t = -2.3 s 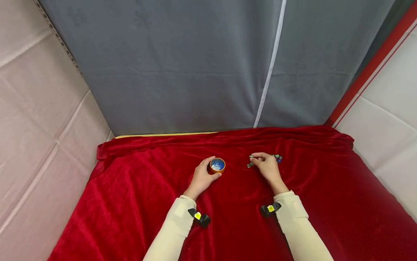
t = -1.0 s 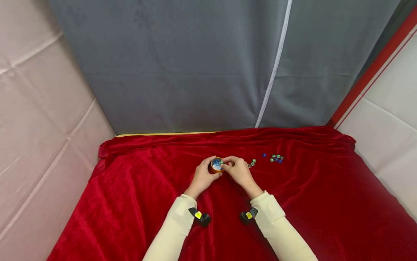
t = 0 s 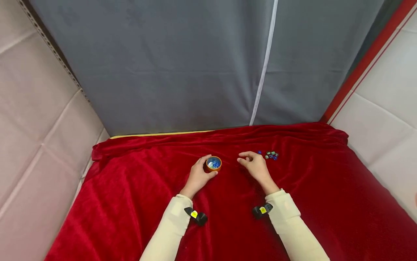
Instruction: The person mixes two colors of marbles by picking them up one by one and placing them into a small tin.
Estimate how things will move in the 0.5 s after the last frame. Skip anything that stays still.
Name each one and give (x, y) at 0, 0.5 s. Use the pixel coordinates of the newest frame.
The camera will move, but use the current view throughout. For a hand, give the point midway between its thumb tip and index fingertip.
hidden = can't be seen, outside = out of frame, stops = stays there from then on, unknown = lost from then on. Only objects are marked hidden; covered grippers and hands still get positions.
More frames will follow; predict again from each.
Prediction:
right hand: (239, 158) (251, 157)

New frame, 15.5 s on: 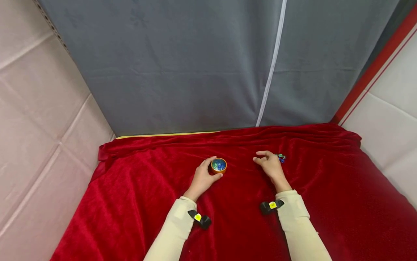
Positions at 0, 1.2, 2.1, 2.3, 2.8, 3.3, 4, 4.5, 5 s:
green glass marble: hidden (255, 159) (255, 158) (255, 159) (254, 157) (249, 155) (230, 161) (222, 166) (219, 165)
right hand: (257, 157) (257, 160) (257, 159) (257, 159) (256, 157) (249, 156) (229, 163) (222, 168) (219, 167)

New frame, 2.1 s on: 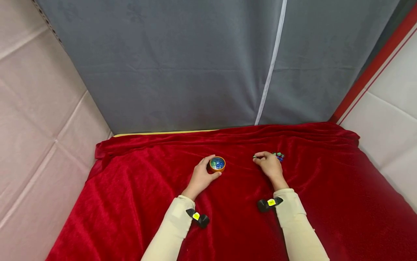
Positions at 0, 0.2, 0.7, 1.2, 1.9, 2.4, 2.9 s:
green glass marble: (254, 157) (254, 158) (253, 156) (248, 153) (228, 160) (221, 165) (218, 164)
right hand: (256, 158) (256, 157) (254, 156) (248, 155) (228, 162) (220, 166) (218, 166)

